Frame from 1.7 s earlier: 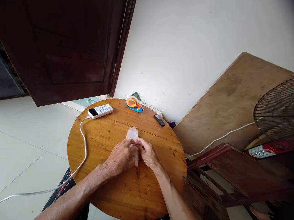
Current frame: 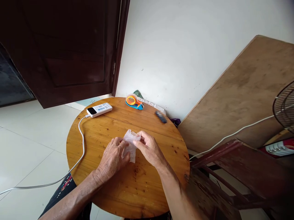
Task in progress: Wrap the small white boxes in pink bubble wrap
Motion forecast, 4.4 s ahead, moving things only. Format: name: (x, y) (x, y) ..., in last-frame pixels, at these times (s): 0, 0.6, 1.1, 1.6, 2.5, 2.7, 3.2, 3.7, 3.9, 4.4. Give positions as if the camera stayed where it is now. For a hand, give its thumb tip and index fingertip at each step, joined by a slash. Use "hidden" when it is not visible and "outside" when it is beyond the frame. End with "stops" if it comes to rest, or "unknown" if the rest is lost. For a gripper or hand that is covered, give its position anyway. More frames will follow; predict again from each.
pink bubble wrap sheet: (131, 144) (130, 156) (128, 157) (129, 154) (129, 151) stops
small white box with red print: hidden hidden hidden (128, 158) (129, 152) stops
left hand: (125, 151)/(128, 145) (121, 153)/(127, 148) (124, 157)/(128, 149) (129, 147)/(123, 151) (128, 148)/(126, 133) (129, 147)/(126, 133) (129, 149)/(127, 138) (127, 153)/(128, 146) stops
right hand: (135, 141)/(137, 142) (136, 162)/(130, 162) (137, 163)/(130, 163) (132, 145)/(133, 146) (132, 138)/(130, 142) (131, 141)/(127, 143) (133, 140)/(129, 141) (134, 138)/(132, 140) (134, 139)/(131, 141) (133, 144)/(128, 145)

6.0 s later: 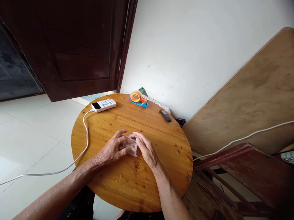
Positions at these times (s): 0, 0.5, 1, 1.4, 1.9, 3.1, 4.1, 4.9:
left hand: (128, 148)/(132, 144) (129, 148)/(132, 143) (128, 148)/(131, 144) (123, 141)/(125, 140) outside (26, 195)/(33, 191) (70, 177)/(75, 172) (62, 200)/(66, 195)
right hand: (137, 137)/(132, 134) (144, 134)/(138, 132) (147, 132)/(142, 133) (147, 132)/(142, 133) (147, 131)/(142, 132) (146, 130)/(142, 132) (141, 123)/(138, 126) (138, 131)/(134, 130)

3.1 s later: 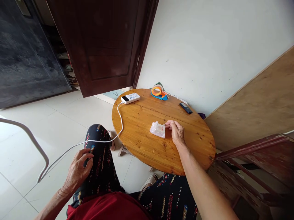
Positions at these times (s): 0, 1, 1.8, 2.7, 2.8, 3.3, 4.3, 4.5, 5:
pink bubble wrap sheet: (158, 130) (158, 130) (158, 130) (158, 130) (158, 130) (159, 130) (165, 128) (166, 128) (164, 124)
small white box with red print: (159, 129) (159, 129) (159, 129) (159, 129) (159, 129) (161, 130) (166, 130) (165, 133) (163, 126)
left hand: (92, 158)/(93, 157) (112, 152)/(114, 150) (110, 166)/(111, 164) (112, 163)/(113, 161) (116, 163)/(119, 161) (159, 137)/(157, 123) (161, 134)/(160, 116) (160, 137)/(161, 117) (162, 130)/(157, 114)
right hand: (172, 120)/(167, 122) (167, 114)/(163, 117) (164, 121)/(160, 120) (164, 120)/(162, 120) (165, 121)/(164, 122) (161, 137)/(161, 130) (172, 116)/(168, 118) (175, 115)/(172, 118) (171, 117)/(167, 115)

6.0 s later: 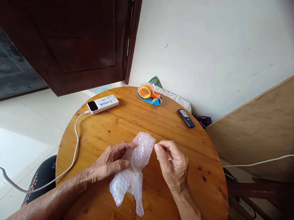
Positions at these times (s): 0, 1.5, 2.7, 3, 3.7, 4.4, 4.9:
pink bubble wrap sheet: (135, 167) (137, 149) (138, 145) (138, 153) (134, 159) (132, 153) (132, 153)
small white box with red print: hidden (133, 156) (133, 156) (133, 156) (137, 153) (178, 157) (180, 155)
left hand: (130, 164)/(137, 147) (120, 145)/(121, 136) (121, 150)/(123, 133) (116, 145)/(121, 136) (120, 174)/(128, 144) (122, 170)/(129, 147) (124, 176)/(128, 140)
right hand: (154, 144)/(155, 148) (151, 139)/(151, 138) (163, 139)/(160, 137) (147, 182)/(140, 184) (139, 161)/(134, 146) (171, 159)/(169, 143) (137, 149)/(138, 136)

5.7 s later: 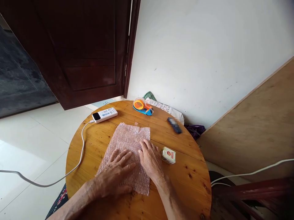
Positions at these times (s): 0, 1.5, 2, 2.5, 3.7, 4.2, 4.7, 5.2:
pink bubble wrap sheet: (129, 155) (129, 155) (128, 153) (132, 150) (130, 142) (133, 150) stops
small white box with red print: (169, 155) (129, 155) (129, 154) (130, 154) (131, 153) (132, 163) stops
left hand: (132, 191)/(138, 164) outside/(141, 186) (112, 188)/(124, 174) (122, 165)/(126, 165) (129, 152)/(127, 154) (132, 159)/(129, 161) (132, 159)/(128, 162) (132, 159)/(131, 157)
right hand: (141, 149)/(138, 143) (133, 161)/(132, 147) (134, 161)/(132, 147) (134, 162)/(132, 148) (137, 155)/(138, 157) (140, 162)/(142, 165) (140, 160)/(144, 166) (147, 154)/(146, 159)

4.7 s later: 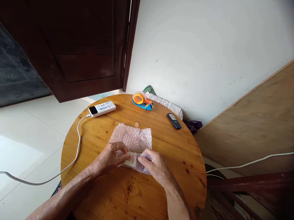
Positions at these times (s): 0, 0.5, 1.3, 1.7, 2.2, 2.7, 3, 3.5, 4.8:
pink bubble wrap sheet: (132, 145) (133, 147) (129, 143) (124, 142) (129, 141) (136, 141) (138, 139) (138, 149) (135, 145)
left hand: (131, 155)/(127, 157) (130, 155)/(130, 153) (105, 153)/(105, 147) (107, 152)/(106, 149) (106, 155)/(104, 157) (122, 156)/(122, 149) (127, 158)/(129, 150) (129, 157)/(130, 158) (129, 159)/(133, 158)
right hand: (139, 156)/(143, 162) (146, 151)/(146, 155) (123, 159)/(123, 160) (124, 159)/(124, 160) (123, 159)/(124, 159) (126, 160)/(122, 144) (129, 163)/(122, 143) (154, 163)/(156, 152) (136, 156)/(136, 145)

